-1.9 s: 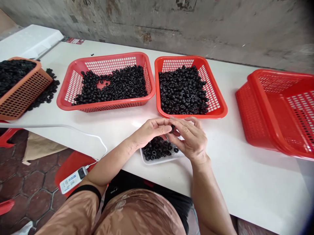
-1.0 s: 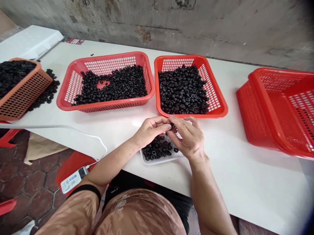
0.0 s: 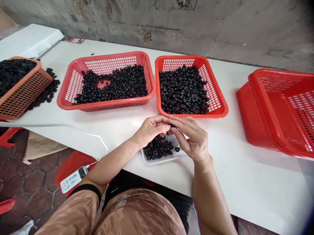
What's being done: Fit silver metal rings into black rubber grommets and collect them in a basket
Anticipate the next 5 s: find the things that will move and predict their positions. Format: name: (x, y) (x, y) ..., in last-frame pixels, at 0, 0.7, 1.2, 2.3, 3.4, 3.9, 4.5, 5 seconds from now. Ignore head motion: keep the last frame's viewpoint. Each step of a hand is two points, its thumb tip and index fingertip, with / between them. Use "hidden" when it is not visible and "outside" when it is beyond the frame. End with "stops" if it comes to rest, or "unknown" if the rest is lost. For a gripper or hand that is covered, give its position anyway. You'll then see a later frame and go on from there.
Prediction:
black rubber grommet: (172, 126) (172, 125) (172, 126) (164, 134) (153, 140) (157, 139) (157, 146) (157, 148)
left hand: (172, 127)/(175, 125) (173, 125)/(174, 127) (173, 127)/(173, 127) (164, 137)/(166, 130) (152, 142)/(152, 131) (157, 140)/(159, 135) (157, 146)/(164, 145) (159, 152)/(162, 155)
right hand: (172, 129)/(166, 121) (175, 127)/(169, 121) (175, 128)/(170, 122) (167, 136)/(168, 135) (153, 145)/(150, 140) (156, 142)/(154, 135) (152, 146)/(150, 135) (153, 149)/(148, 139)

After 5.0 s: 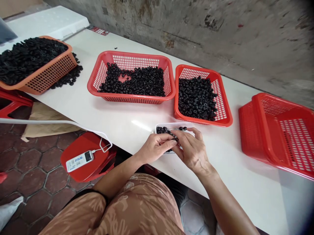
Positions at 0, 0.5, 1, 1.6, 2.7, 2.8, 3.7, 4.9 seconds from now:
black rubber grommet: (176, 140) (198, 132) (228, 123) hidden hidden hidden hidden hidden
left hand: (178, 143)/(178, 147) (177, 144)/(172, 153) (160, 122)/(162, 123) (182, 118)/(180, 121) (177, 120)/(177, 118) (177, 120)/(177, 119) (179, 122)/(182, 121) (177, 122)/(180, 122)
right hand: (171, 141)/(170, 131) (171, 145)/(171, 133) (214, 119)/(211, 112) (177, 135)/(174, 133) (169, 126)/(170, 133) (168, 126)/(169, 133) (180, 122)/(177, 121) (180, 124)/(180, 121)

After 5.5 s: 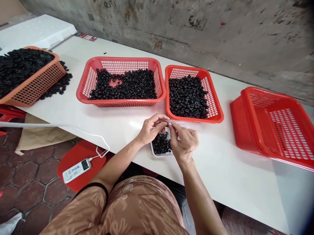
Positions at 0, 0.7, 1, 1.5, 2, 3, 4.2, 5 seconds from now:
black rubber grommet: (168, 123) (161, 118) (162, 120) (164, 122) (167, 136) (171, 139) stops
small silver metal ring: (170, 123) hidden hidden hidden (169, 135) hidden hidden (176, 139)
left hand: (168, 123)/(169, 121) (165, 119)/(164, 116) (166, 121)/(164, 119) (168, 122)/(165, 120) (169, 137)/(168, 136) (174, 139)/(173, 139) (177, 139)/(176, 142) (175, 142)/(175, 134)
right hand: (172, 126)/(170, 123) (173, 133)/(169, 132) (168, 137)/(167, 138) (168, 138)/(166, 139) (173, 138)/(171, 131) (176, 139)/(169, 136) (179, 142)/(172, 139) (182, 141)/(178, 140)

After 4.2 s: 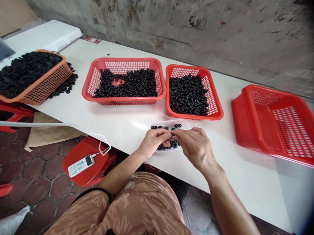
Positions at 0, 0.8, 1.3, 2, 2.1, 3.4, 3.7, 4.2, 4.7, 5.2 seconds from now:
black rubber grommet: (173, 134) (171, 134) (172, 136) (173, 134) (172, 134) (177, 137) (176, 137) (176, 138) stops
left hand: (175, 133)/(175, 137) (173, 136)/(174, 130) (175, 139)/(173, 129) (177, 136)/(170, 129) (176, 136)/(170, 130) (181, 138)/(180, 138) (179, 137)/(179, 137) (179, 137)/(178, 140) (179, 139)/(179, 141) (180, 141)/(180, 141)
right hand: (177, 136)/(171, 134) (180, 136)/(176, 135) (177, 136)/(173, 137) (178, 135)/(173, 134) (178, 136)/(173, 134) (180, 137)/(173, 136) (179, 138)/(174, 135) (171, 141)/(172, 131) (175, 140)/(173, 132) (171, 146)/(176, 133)

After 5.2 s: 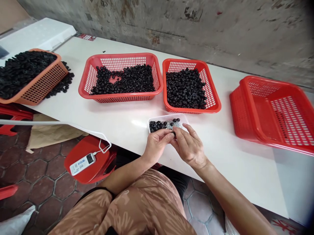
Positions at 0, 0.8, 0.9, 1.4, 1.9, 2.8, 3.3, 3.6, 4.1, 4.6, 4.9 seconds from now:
right hand: (169, 140)/(173, 126) (178, 133)/(171, 126) (179, 133)/(171, 128) (179, 130)/(181, 138) (177, 129)/(178, 137) (183, 136)/(171, 129) (180, 134)/(172, 130) (181, 133)/(171, 129) (178, 133)/(169, 128) (173, 133)/(172, 126) (170, 132)/(170, 125)

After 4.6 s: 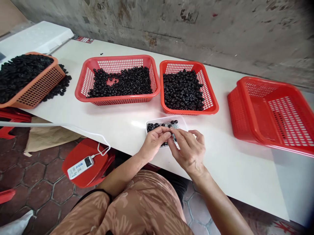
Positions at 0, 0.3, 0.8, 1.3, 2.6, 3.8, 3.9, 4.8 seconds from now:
left hand: (173, 133)/(173, 134) (172, 133)/(171, 136) (173, 134)/(172, 134) (176, 134)/(175, 133) (172, 131)/(172, 131) (178, 135)/(180, 138) (174, 133)/(177, 135) (144, 129)/(145, 127)
right hand: (170, 136)/(169, 129) (167, 135)/(167, 128) (169, 134)/(172, 126) (175, 134)/(175, 126) (169, 134)/(169, 124) (170, 138)/(170, 132) (170, 135)/(171, 131) (211, 128)/(201, 127)

